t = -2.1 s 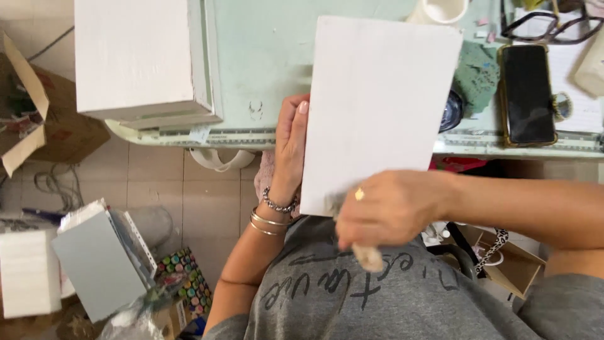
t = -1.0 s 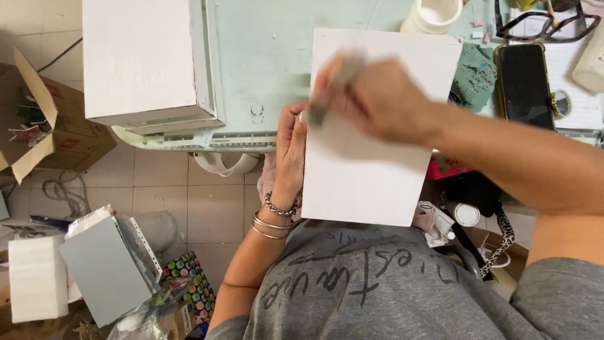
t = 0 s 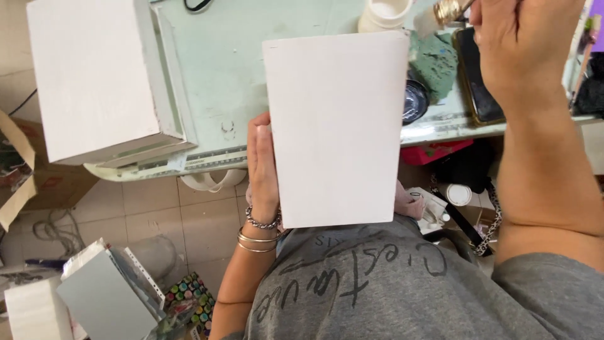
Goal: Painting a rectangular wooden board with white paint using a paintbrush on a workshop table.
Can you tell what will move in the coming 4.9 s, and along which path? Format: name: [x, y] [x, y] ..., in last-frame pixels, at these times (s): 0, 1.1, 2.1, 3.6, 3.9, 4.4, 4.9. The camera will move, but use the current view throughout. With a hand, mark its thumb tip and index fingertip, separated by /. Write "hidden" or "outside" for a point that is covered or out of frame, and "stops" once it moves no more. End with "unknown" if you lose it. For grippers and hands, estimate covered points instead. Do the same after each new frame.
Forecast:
wooden-handled paintbrush: [449, 11] [482, 235] [477, 226] [432, 136] [391, 144] [358, 160] [295, 193]
white wooden crate with flat board base: [337, 130] [334, 129] [335, 136] [335, 115] [337, 116] [333, 117] [336, 123]
left hand: [261, 129]/[279, 119] [268, 106]/[281, 116] [267, 114]/[285, 104] [267, 110]/[283, 123] [267, 112]/[283, 126] [264, 113]/[281, 119] [263, 116]/[279, 123]
right hand: outside/[480, 25] [468, 235]/[455, 223] [467, 227]/[447, 215] [421, 143]/[401, 143] [374, 150]/[368, 156] [335, 176]/[325, 180] [288, 199]/[293, 197]

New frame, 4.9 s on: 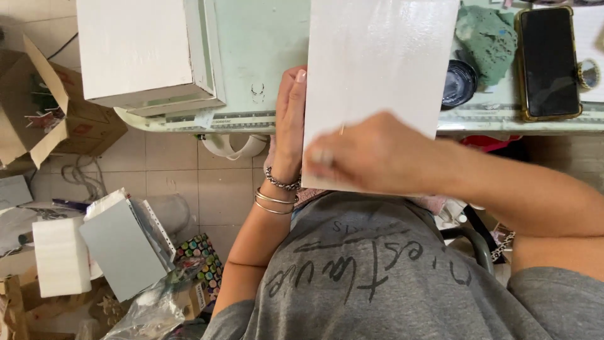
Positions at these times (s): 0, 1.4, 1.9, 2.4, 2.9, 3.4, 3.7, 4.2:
wooden-handled paintbrush: [323, 159] [364, 21] [336, 142] outside outside [497, 181] [491, 226] [363, 239]
white wooden crate with flat board base: [376, 93] [371, 93] [382, 85] [376, 95] [379, 87] [382, 90] [380, 89] [379, 106]
left hand: [300, 75]/[314, 85] [305, 78]/[320, 78] [303, 76]/[321, 79] [305, 78]/[323, 83] [308, 78]/[324, 84] [312, 73]/[327, 81] [313, 71]/[321, 90] [309, 74]/[323, 82]
right hand: [315, 164]/[320, 164] [347, 19]/[346, 23] [328, 150]/[331, 160] outside outside [487, 173]/[476, 170] [479, 220]/[469, 218] [355, 246]/[353, 232]

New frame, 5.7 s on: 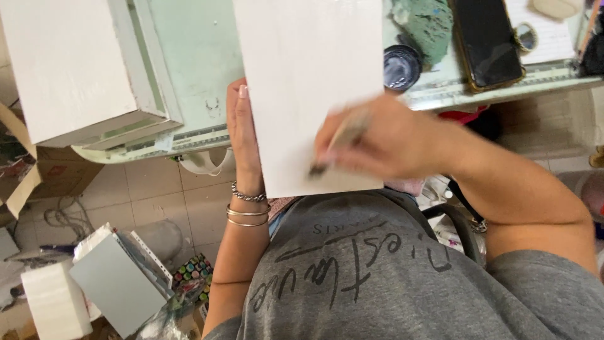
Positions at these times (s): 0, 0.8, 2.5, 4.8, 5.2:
wooden-handled paintbrush: [342, 142] hidden outside outside outside
white wooden crate with flat board base: [314, 93] [316, 103] [320, 120] [313, 101] [317, 101]
left hand: [242, 89]/[260, 92] [240, 97]/[255, 88] [246, 127]/[258, 114] [243, 96]/[261, 93] [244, 97]/[262, 95]

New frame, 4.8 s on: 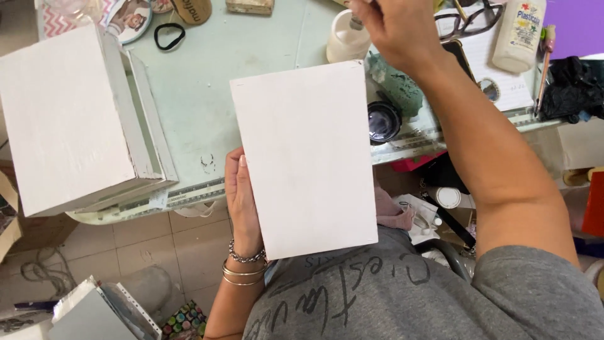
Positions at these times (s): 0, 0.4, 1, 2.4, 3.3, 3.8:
wooden-handled paintbrush: [361, 13] [358, 10] [346, 180] [365, 32] [397, 120] [375, 101]
right hand: [353, 5]/[362, 9] outside/[367, 6] [337, 188]/[338, 177] [365, 20]/[363, 35] [388, 124]/[393, 123] [364, 109]/[371, 105]

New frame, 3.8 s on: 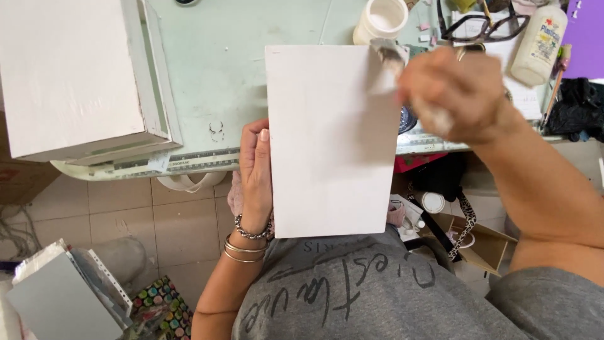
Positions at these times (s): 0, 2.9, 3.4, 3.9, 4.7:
wooden-handled paintbrush: [413, 87] [286, 31] [365, 35] [442, 40] [458, 225]
right hand: [400, 93]/[407, 91] [331, 1]/[352, 33] unknown

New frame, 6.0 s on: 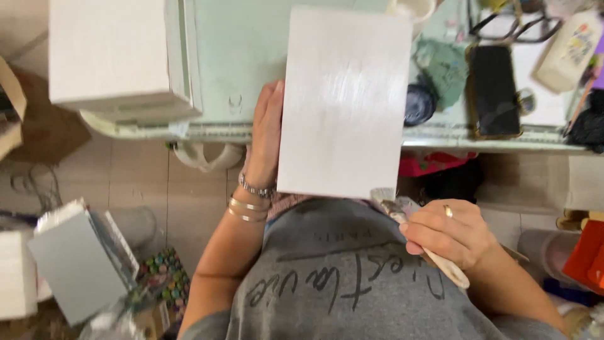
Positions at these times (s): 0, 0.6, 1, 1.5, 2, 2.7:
wooden-handled paintbrush: [420, 238] [332, 222] [429, 234] [477, 172] [477, 184] [316, 149]
white wooden crate with flat board base: [344, 104] [342, 118] [344, 119] [344, 114] [346, 93] [337, 86]
left hand: [278, 90]/[296, 95] [281, 89]/[294, 70] [283, 89]/[294, 69] [286, 84]/[290, 60] [281, 81]/[285, 54] [302, 193]/[274, 128]
right hand: [407, 244]/[402, 229] [328, 227]/[330, 220] [423, 225]/[423, 232] [478, 168]/[480, 168] [518, 186]/[502, 185] [312, 158]/[310, 146]

